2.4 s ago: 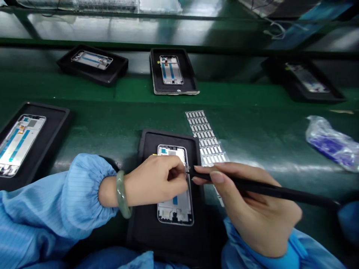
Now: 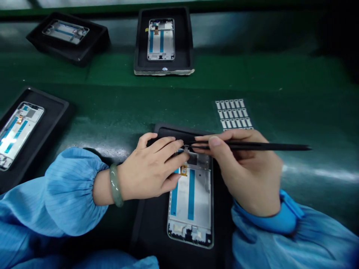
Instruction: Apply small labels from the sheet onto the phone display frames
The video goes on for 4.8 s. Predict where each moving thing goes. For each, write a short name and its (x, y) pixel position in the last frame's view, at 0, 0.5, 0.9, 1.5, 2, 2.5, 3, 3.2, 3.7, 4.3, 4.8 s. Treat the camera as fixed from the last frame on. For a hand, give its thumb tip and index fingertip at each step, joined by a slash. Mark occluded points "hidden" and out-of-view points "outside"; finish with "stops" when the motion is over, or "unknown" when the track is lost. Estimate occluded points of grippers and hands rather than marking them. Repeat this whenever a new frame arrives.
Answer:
black tweezers: (248, 146) (240, 148) (243, 150) (244, 150) (235, 152) (246, 151) (239, 144) (242, 147) (247, 150) (234, 112) (301, 153)
black tray with phone frame: (186, 197) (186, 197) (186, 197) (186, 197) (186, 197) (186, 197) (186, 197) (186, 197) (186, 197) (188, 167) (234, 16)
black tray with phone frame, worn white edge: (163, 40) (163, 40) (163, 40) (163, 40) (163, 40) (163, 40) (163, 40) (163, 40) (163, 40) (163, 40) (101, 36)
left hand: (179, 171)/(187, 156) (178, 171)/(186, 156) (178, 171)/(186, 156) (180, 171)/(187, 155) (184, 171)/(189, 155) (183, 171)/(189, 155) (183, 172)/(189, 157) (184, 171)/(190, 156) (184, 172)/(190, 156) (132, 99)/(134, 81) (114, 67)/(118, 65)
right hand: (209, 137)/(213, 137) (201, 140)/(204, 139) (204, 140)/(206, 140) (203, 141)/(207, 141) (199, 144)/(202, 143) (204, 141)/(207, 140) (201, 137)/(204, 139) (203, 139)/(207, 140) (204, 141)/(208, 143) (219, 114)/(221, 112) (306, 57)/(305, 81)

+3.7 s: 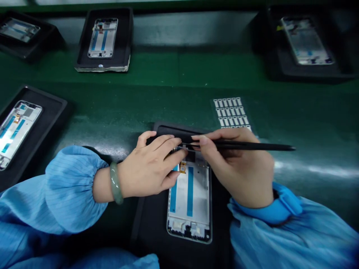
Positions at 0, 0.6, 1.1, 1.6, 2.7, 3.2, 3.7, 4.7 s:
black tweezers: (240, 146) (231, 108) (297, 149) outside (309, 217) (316, 221) outside hidden
black tray with phone frame: (185, 194) (183, 164) (222, 9) stops
black tray with phone frame, worn white edge: (104, 40) (104, 40) (98, 38) (158, 146) (177, 176) (177, 176) (177, 176) (186, 190)
left hand: (178, 168)/(185, 153) (128, 97)/(130, 78) (110, 65)/(114, 63) (189, 206)/(184, 202) outside/(265, 228) outside/(267, 230) outside/(276, 229) (229, 233)/(231, 189)
right hand: (198, 138)/(203, 139) (216, 110)/(218, 108) (304, 51)/(303, 76) outside/(330, 198) (293, 205)/(288, 207) (293, 207)/(289, 210) outside unknown

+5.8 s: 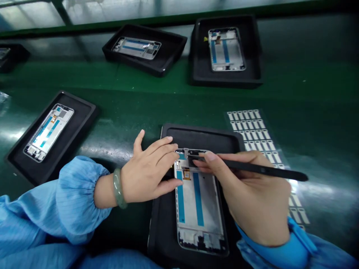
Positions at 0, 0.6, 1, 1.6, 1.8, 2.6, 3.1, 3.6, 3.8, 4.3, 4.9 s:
black tweezers: (248, 167) (246, 174) (275, 160) (241, 154) (239, 154) (239, 160) (240, 159) (234, 155) (222, 148) (237, 151) (212, 139)
left hand: (185, 180)/(180, 159) (180, 179)/(186, 161) (180, 179)/(187, 160) stops
right hand: (204, 153)/(215, 157) (201, 158)/(210, 161) (214, 146)/(227, 143) (197, 146)/(207, 146) (196, 147)/(205, 147) (195, 151)/(203, 149) (195, 151)/(203, 148) (193, 149)/(200, 146) (188, 149)/(192, 144) (196, 148)/(206, 146) (183, 145)/(185, 141)

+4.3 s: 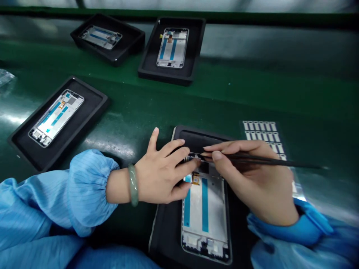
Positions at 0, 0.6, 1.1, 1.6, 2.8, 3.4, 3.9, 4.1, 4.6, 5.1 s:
black tweezers: (261, 161) (233, 145) (241, 149) (246, 152) outside (314, 74) outside outside outside hidden
black tray with phone frame: (173, 49) (173, 49) (173, 49) (173, 49) (132, 42) (154, 103) (206, 204) stops
left hand: (193, 182)/(200, 161) (192, 182)/(200, 163) (192, 182)/(198, 162) (192, 183)/(199, 163) (143, 77)/(140, 67) (170, 141)/(172, 139) outside outside outside outside
right hand: (213, 152)/(224, 152) (199, 147)/(201, 144) (205, 150)/(208, 146) (206, 151)/(209, 148) (357, 78)/(344, 93) (288, 83)/(274, 85) unknown

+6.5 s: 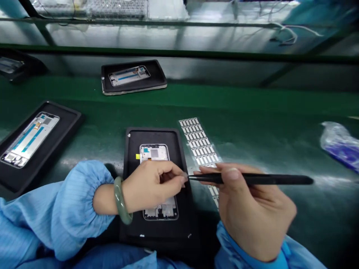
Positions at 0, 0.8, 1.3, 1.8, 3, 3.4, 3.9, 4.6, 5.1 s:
black tweezers: (251, 179) (220, 159) (200, 138) (175, 133) (175, 134) (181, 133) stops
small label: (186, 178) (164, 163) (165, 149) (151, 149) (151, 148) (150, 147) (150, 147) (150, 147) hidden
left hand: (184, 180)/(184, 185) (158, 170)/(156, 171) (147, 160)/(146, 154) (148, 167)/(146, 155) (148, 166)/(149, 155) stops
right hand: (225, 166)/(216, 165) (187, 153)/(185, 151) (179, 132)/(180, 138) (157, 132)/(161, 138) (157, 133)/(160, 138) (162, 131)/(165, 136) (157, 130)/(160, 134) (160, 132)/(164, 137) (157, 133)/(160, 136)

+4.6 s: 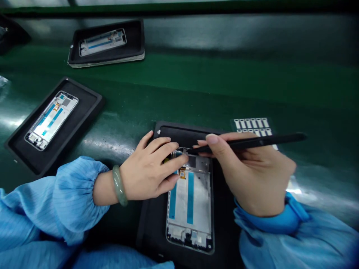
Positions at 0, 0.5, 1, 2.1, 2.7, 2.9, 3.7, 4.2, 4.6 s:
black tweezers: (247, 143) (243, 143) (237, 141) (237, 145) (234, 148) (227, 148) (229, 142) (232, 145) (223, 143)
left hand: (177, 174)/(185, 159) (180, 174)/(184, 158) (183, 171)/(184, 157) (184, 172)/(184, 152) (184, 171)/(184, 152) (184, 172)/(184, 152) (184, 171)/(184, 152) (184, 171)/(183, 155) (184, 172)/(182, 155)
right hand: (208, 136)/(209, 141) (202, 136)/(202, 139) (197, 137)/(199, 139) (198, 138)/(199, 140) (195, 138)/(199, 141) (190, 141)/(195, 141) (193, 137)/(197, 138) (193, 139)/(196, 141) (185, 140)/(189, 140)

